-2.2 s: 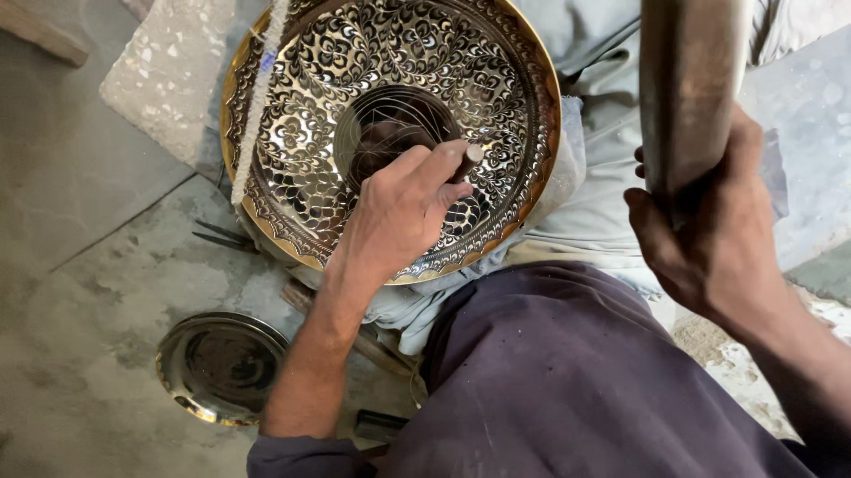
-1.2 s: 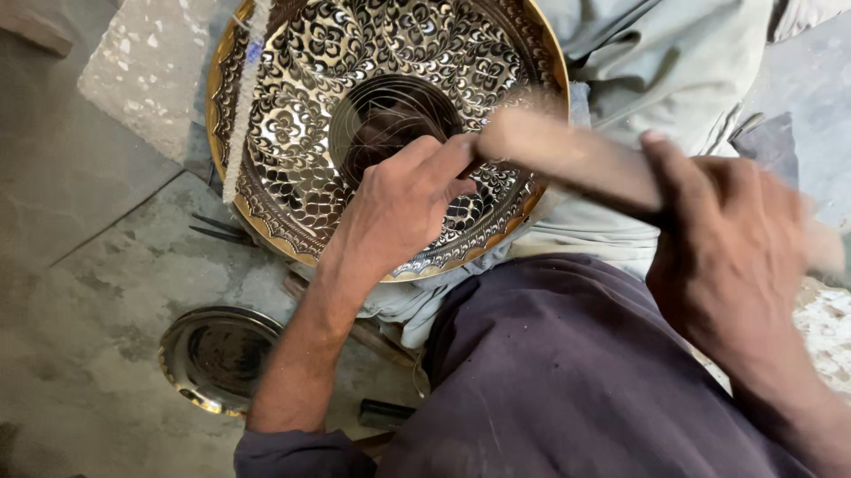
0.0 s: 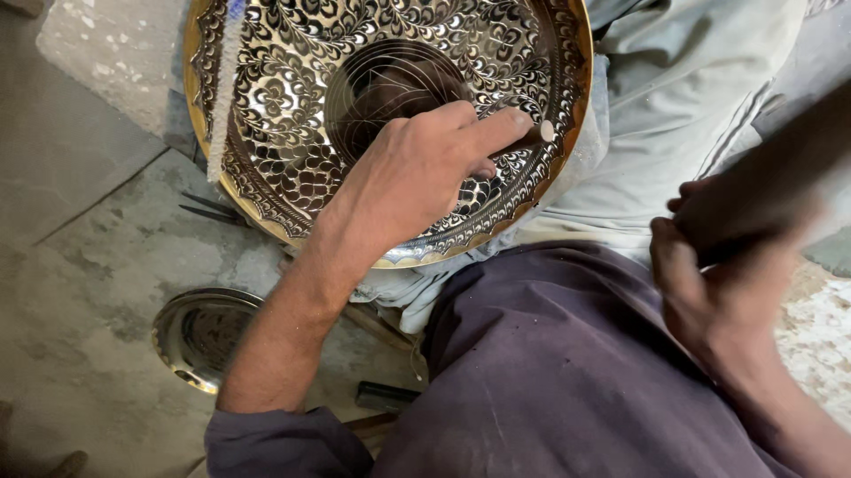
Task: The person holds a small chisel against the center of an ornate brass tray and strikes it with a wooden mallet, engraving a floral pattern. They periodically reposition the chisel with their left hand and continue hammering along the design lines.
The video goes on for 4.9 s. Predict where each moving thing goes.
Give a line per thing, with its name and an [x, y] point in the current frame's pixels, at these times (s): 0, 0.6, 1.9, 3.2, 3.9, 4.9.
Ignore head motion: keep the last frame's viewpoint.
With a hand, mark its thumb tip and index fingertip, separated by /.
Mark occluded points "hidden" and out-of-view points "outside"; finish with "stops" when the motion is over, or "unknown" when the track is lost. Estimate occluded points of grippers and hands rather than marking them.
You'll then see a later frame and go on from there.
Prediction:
wooden mallet stick: [771, 179] [738, 176] [664, 193] [645, 212] [636, 201] outside
small metal chisel: [532, 138] [519, 137] [528, 150] [544, 166] [514, 145] [429, 172]
left hand: [476, 149]/[526, 120] [494, 164]/[512, 119] [483, 167]/[520, 136] [482, 154]/[537, 146] [483, 157]/[512, 134] [459, 152]/[436, 158]
right hand: [669, 225]/[736, 170] [679, 209]/[730, 134] [662, 235]/[718, 175] [667, 254]/[697, 193] [655, 241]/[668, 182] outside

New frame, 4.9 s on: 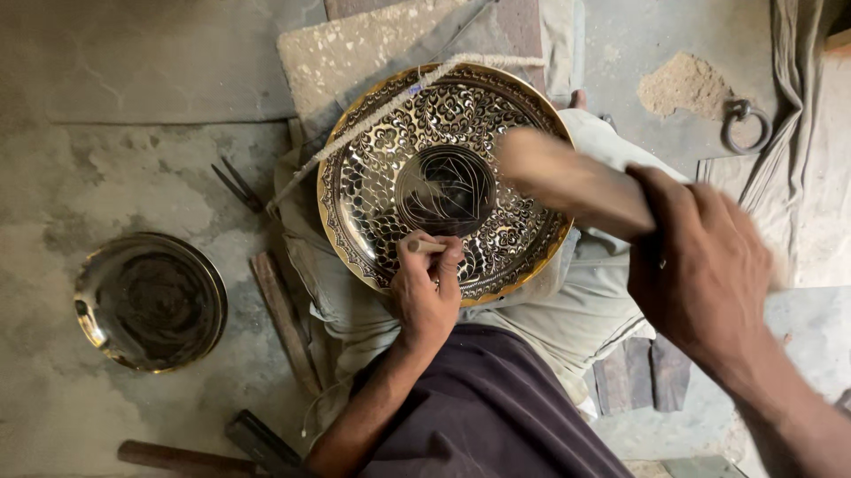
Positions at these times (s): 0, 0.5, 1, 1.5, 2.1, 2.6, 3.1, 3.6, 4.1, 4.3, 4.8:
wooden mallet stick: [625, 206] [581, 204] [534, 223] [538, 210] [540, 206] [590, 215] [585, 215] [620, 191] [579, 180] [567, 163] [573, 185]
small metal chisel: [428, 247] hidden hidden hidden hidden [442, 263] [445, 257] [453, 246] stops
left hand: [458, 244]/[437, 241] [455, 249]/[432, 250] [452, 255]/[435, 247] [461, 253]/[445, 245] [465, 255]/[449, 247] [460, 258]/[446, 242] [470, 252]/[454, 249] [475, 253]/[458, 234] stops
right hand: [643, 226]/[641, 165] [560, 204]/[507, 162] [572, 207]/[515, 156] [582, 218]/[529, 173] [559, 190]/[522, 150] [588, 210]/[539, 170] [593, 231]/[548, 167] [642, 195]/[598, 154] [622, 207]/[577, 163] [617, 216]/[584, 162] [604, 190]/[563, 142]

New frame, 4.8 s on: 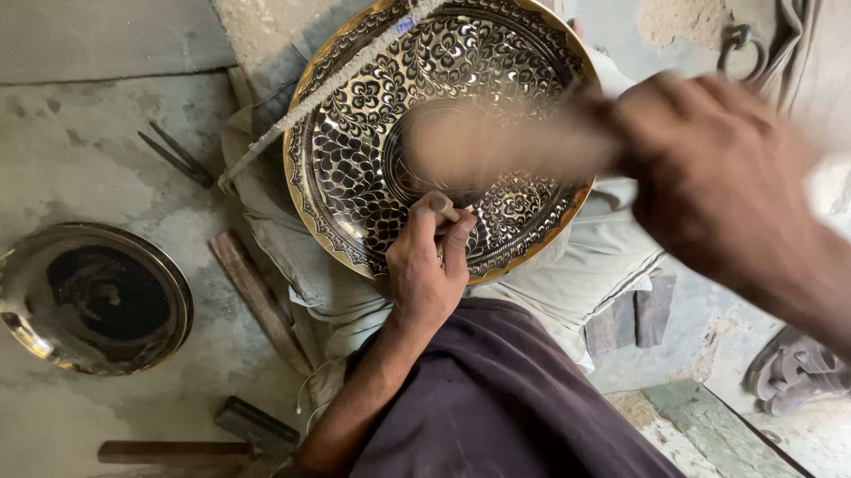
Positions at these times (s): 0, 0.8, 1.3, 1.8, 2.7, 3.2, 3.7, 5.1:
wooden mallet stick: [585, 139] [580, 131] [607, 181] [626, 177] [629, 179] [628, 161] [670, 160] [612, 220]
small metal chisel: [447, 210] [449, 212] [453, 217] [463, 207] [472, 208] [475, 209] [476, 211] [460, 223]
left hand: [472, 217]/[452, 204] [472, 220]/[455, 207] [474, 221]/[454, 211] [479, 216]/[465, 196] [485, 225]/[476, 197] [483, 225]/[474, 196] [484, 227]/[479, 197] [478, 231]/[468, 202]
right hand: [618, 144]/[576, 89] [635, 167]/[603, 97] [661, 185]/[597, 130] [660, 199]/[622, 115] [673, 207]/[638, 136] [655, 216]/[640, 144] [657, 216]/[681, 137] [661, 244]/[645, 188]

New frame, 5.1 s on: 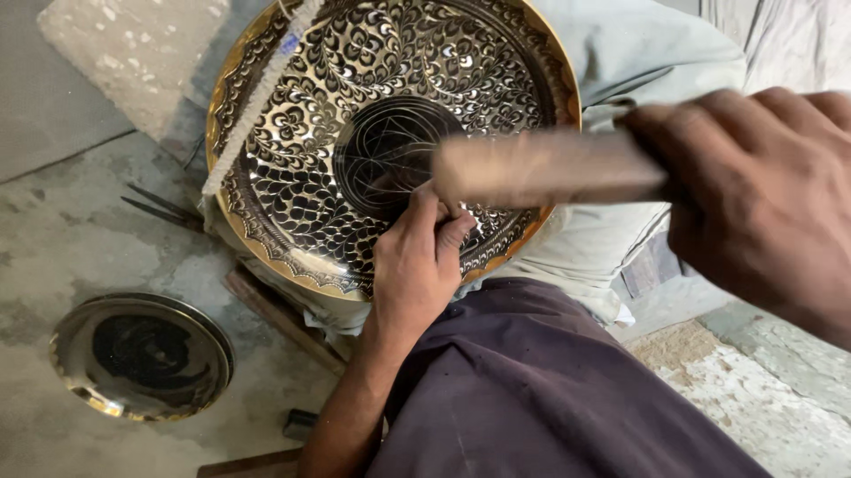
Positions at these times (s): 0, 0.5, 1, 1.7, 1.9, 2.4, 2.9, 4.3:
wooden mallet stick: [618, 166] [643, 171] [608, 157] [636, 116] [615, 144] [649, 126] [616, 186] [642, 162]
small metal chisel: [452, 208] [454, 203] [463, 209] [467, 203] [466, 203] [469, 206] [461, 212] [482, 206]
left hand: [473, 213]/[455, 184] [471, 215]/[458, 192] [475, 221]/[462, 186] [479, 224]/[467, 189] [479, 224]/[467, 192] [476, 226]/[466, 198] [478, 228]/[467, 194] [483, 235]/[484, 192]
right hand: [681, 179]/[650, 121] [716, 190]/[691, 137] [666, 165]/[644, 98] [656, 167]/[650, 91] [674, 170]/[644, 125] [674, 185]/[638, 147] [672, 193]/[650, 132] [692, 206]/[658, 157]

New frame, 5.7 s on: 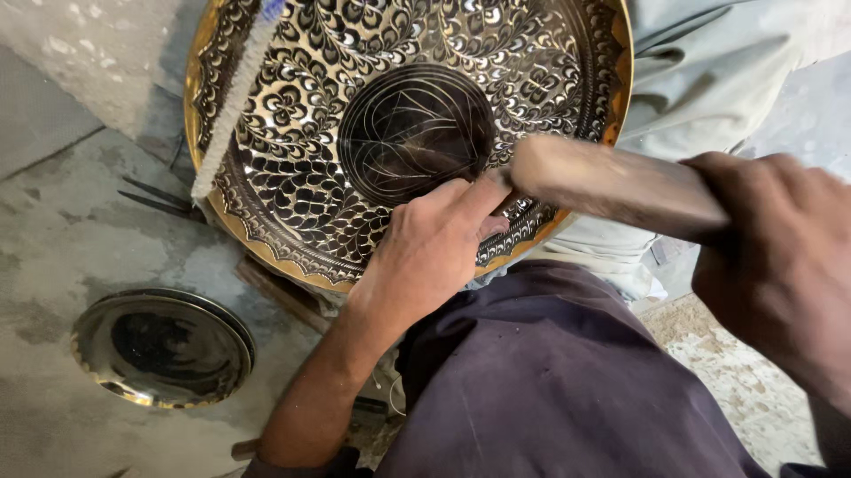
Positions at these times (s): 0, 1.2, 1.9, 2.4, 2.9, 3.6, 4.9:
wooden mallet stick: [658, 197] [741, 158] [712, 120] [754, 103] [640, 173] [703, 160] [471, 174]
small metal chisel: [505, 198] [497, 193] [503, 190] [506, 193] [500, 203] [512, 197] [428, 235]
left hand: [509, 216]/[515, 177] [496, 222]/[501, 175] [502, 221]/[506, 173] [500, 221]/[504, 177] [501, 218]/[506, 179] [494, 222]/[506, 177] [453, 215]/[422, 216]
right hand: [715, 206]/[713, 148] [690, 212]/[740, 139] [684, 196]/[707, 123] [672, 183]/[696, 156] [686, 200]/[685, 148] [664, 209]/[671, 138] [570, 141]/[458, 94]

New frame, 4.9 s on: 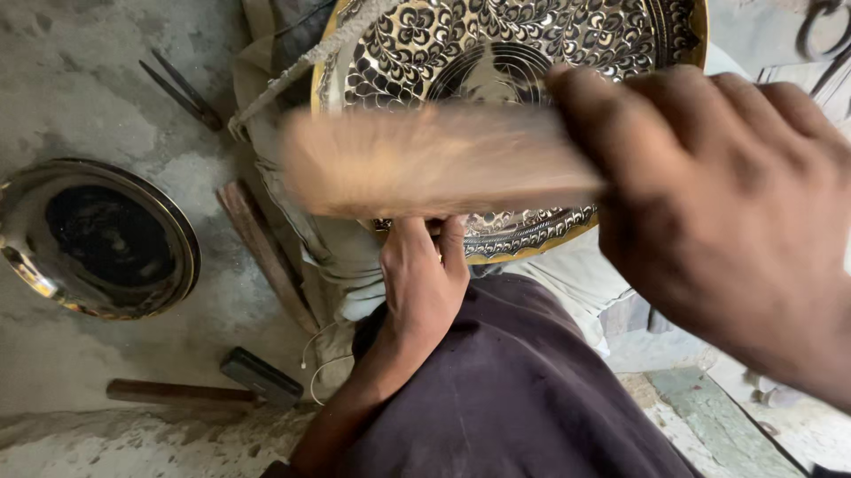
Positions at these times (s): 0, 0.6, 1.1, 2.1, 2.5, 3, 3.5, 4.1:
wooden mallet stick: [532, 159] [582, 157] [579, 166] [590, 162] [555, 168] [596, 172] [567, 178] [588, 184]
left hand: [463, 213]/[435, 204] [465, 212]/[440, 211] [461, 218]/[437, 209] [466, 219]/[441, 229] [457, 219]/[436, 209] stops
right hand: [620, 164]/[561, 83] [578, 148]/[508, 66] [685, 179]/[610, 78] [639, 164]/[566, 97] [644, 170]/[574, 111] [636, 172]/[585, 115] [648, 199]/[599, 133] [654, 186]/[595, 130]

